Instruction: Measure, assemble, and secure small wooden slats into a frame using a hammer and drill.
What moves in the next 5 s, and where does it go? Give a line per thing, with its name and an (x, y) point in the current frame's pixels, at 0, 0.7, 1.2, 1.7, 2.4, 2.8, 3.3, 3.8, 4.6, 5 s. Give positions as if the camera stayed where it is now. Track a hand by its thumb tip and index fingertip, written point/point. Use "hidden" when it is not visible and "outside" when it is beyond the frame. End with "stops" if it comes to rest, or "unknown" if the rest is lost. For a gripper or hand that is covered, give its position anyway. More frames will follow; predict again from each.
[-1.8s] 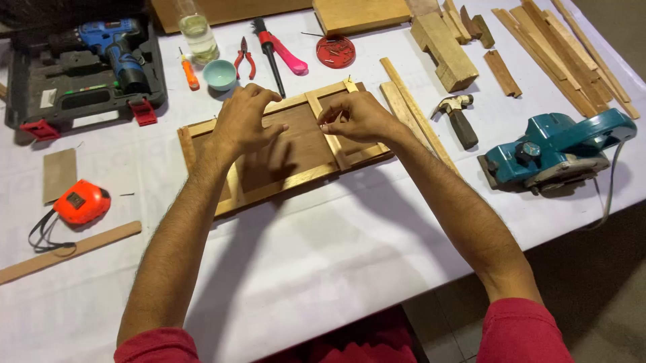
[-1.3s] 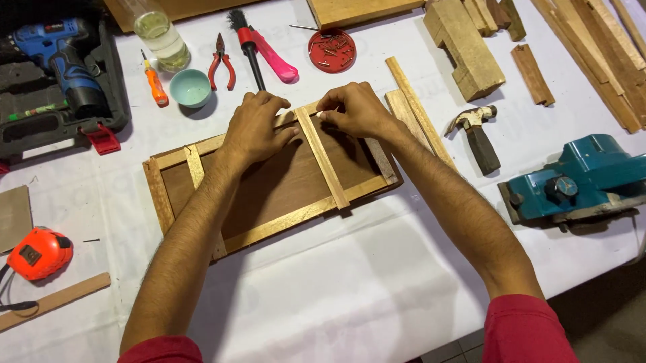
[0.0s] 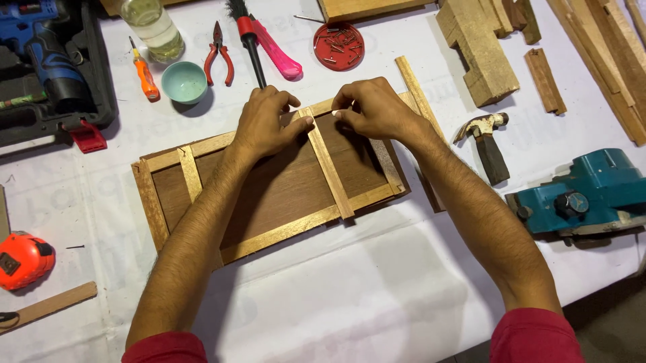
small white chalk piece: (334, 113) (355, 192) (352, 209) (321, 203) (54, 265) (22, 201) hidden hidden (17, 212) (17, 212)
rectangular wooden frame: (273, 180) (273, 180) (273, 180) (273, 180) (273, 180) (273, 180) (273, 180) (273, 180) (266, 184) (260, 190)
short wooden slat: (327, 163) (327, 163) (327, 163) (327, 163) (327, 163) (327, 163) (327, 163) (327, 163) (316, 171) (321, 173)
left hand: (310, 123)/(294, 106) (339, 212)/(332, 178) (343, 224)/(331, 198) (317, 225)/(304, 201) (59, 276)/(39, 273) (18, 207)/(1, 207) (30, 206)/(9, 196) (55, 206)/(31, 200) (310, 182)/(294, 139) (318, 186)/(301, 143)
right hand: (336, 117)/(338, 108) (361, 192)/(358, 184) (357, 208)/(355, 202) (327, 205)/(324, 192) (58, 268)/(64, 258) (32, 204)/(30, 190) (52, 204)/(46, 193) (73, 231)/(74, 213) (348, 150)/(360, 124) (357, 153)/(361, 130)

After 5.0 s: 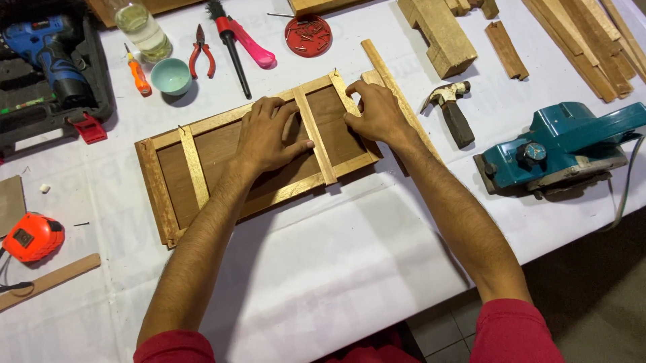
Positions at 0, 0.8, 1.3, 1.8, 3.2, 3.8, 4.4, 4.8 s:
left hand: (312, 147)/(295, 108) (312, 150)/(301, 111) (313, 152)/(303, 112) (313, 154)/(303, 114) (299, 66)/(293, 61) (299, 60)/(294, 59) (298, 58)/(292, 55) (310, 41)/(310, 34)
right hand: (348, 116)/(350, 94) (308, 138)/(315, 113) (310, 138)/(317, 116) (310, 140)/(318, 121) (332, 55)/(331, 53) (312, 54)/(314, 49) (315, 49)/(320, 49) (318, 40)/(314, 39)

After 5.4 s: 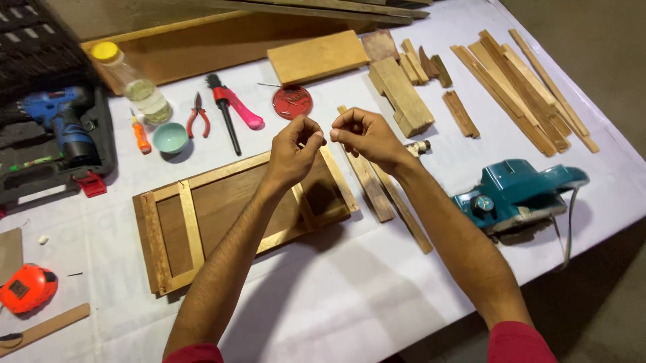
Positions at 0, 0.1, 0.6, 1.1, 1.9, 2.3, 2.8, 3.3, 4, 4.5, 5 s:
small metal nail: (322, 138) (338, 133) (390, 139) (378, 130) (267, 134) (273, 138) (273, 141) (274, 140) (271, 140) (274, 138) hidden
claw hammer with black handle: (416, 150) (416, 150) (416, 150) (413, 150) (316, 129) (301, 117) (299, 113) (297, 118) (287, 128) (293, 126) (352, 126)
left hand: (321, 132)/(318, 135) (338, 136)/(335, 137) (390, 140)/(386, 138) (377, 130)/(374, 129) (266, 135)/(264, 134) (271, 138)/(269, 136) (273, 141)/(269, 141) stops
right hand: (332, 135)/(333, 130) (356, 128)/(359, 125) (413, 154)/(426, 141) (404, 160)/(425, 147) (312, 142)/(322, 149) (298, 128)/(306, 134) (296, 122)/(302, 128) (294, 128)/(299, 127) (283, 139)/(290, 135) (288, 137)/(295, 127) (352, 137)/(359, 121)

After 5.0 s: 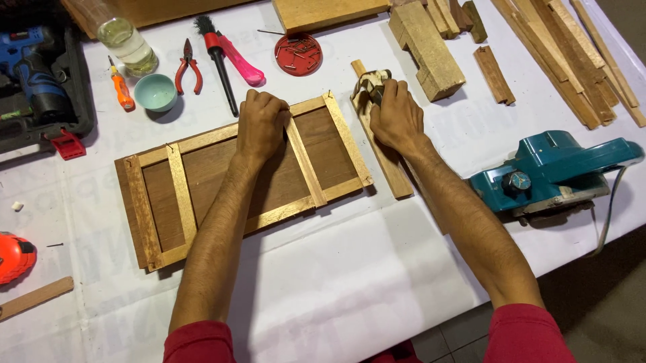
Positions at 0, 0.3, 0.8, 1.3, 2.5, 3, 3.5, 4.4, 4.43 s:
claw hammer with black handle: (376, 96) (383, 100) (383, 112) stops
blue and black cordless drill: (22, 55) (22, 55) (22, 55) (22, 55) (22, 55) (22, 55) (22, 55) (36, 55) (36, 54)
left hand: (290, 112)/(285, 109) (289, 110)/(285, 108) (360, 109)/(353, 106) (395, 118)/(395, 114) (427, 130)/(425, 116) (239, 127)/(230, 115) (25, 155)/(19, 145) (18, 88)/(4, 50) (16, 86)/(5, 50)
right hand: (378, 108)/(387, 89) (380, 114)/(392, 95) (405, 117)/(416, 91) (439, 132)/(452, 107) (454, 106)/(460, 82) (264, 88)/(262, 59) (80, 131)/(80, 100) (55, 105)/(55, 60) (56, 104)/(55, 60)

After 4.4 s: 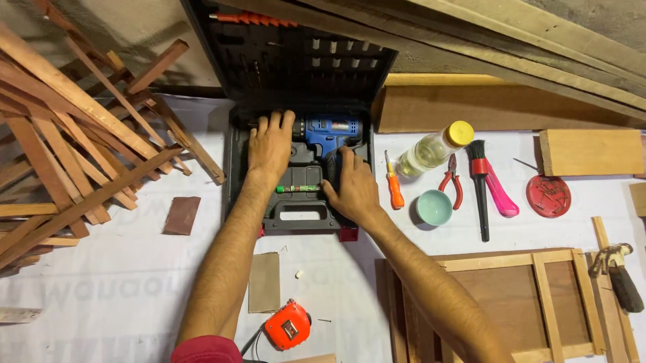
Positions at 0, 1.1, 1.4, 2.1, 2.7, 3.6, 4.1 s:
blue and black cordless drill: (329, 136) (449, 245) outside outside outside outside (626, 239)
left hand: (279, 145)/(288, 115) (382, 229)/(410, 214) (537, 337)/(644, 359) outside (585, 297)/(565, 277) (538, 303)/(534, 284) (538, 304)/(533, 282)
right hand: (325, 183)/(344, 147) (419, 290)/(418, 254) outside/(547, 345) outside outside outside/(636, 260) (633, 275)/(624, 257)

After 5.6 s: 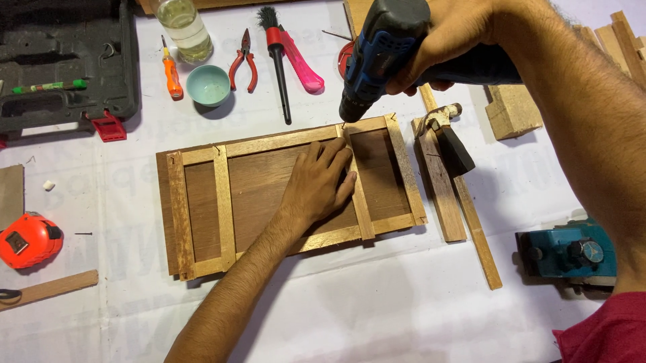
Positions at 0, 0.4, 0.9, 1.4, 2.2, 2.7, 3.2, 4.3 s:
blue and black cordless drill: (386, 52) (384, 51) (384, 49) (382, 50) (462, 97) (454, 104) (256, 165) (44, 64)
left hand: (352, 175)/(346, 152) (353, 175)/(347, 152) (353, 174)/(347, 151) (352, 175)/(346, 151) (357, 169)/(352, 140) (390, 131)/(385, 107) (212, 109)/(206, 72) (32, 100)/(19, 59)
right hand: (388, 93)/(391, 77) (386, 90)/(386, 74) (394, 92)/(388, 74) (390, 95)/(386, 79) (469, 148)/(461, 126) (492, 159)/(458, 131) (314, 190)/(212, 96) (70, 92)/(47, 30)

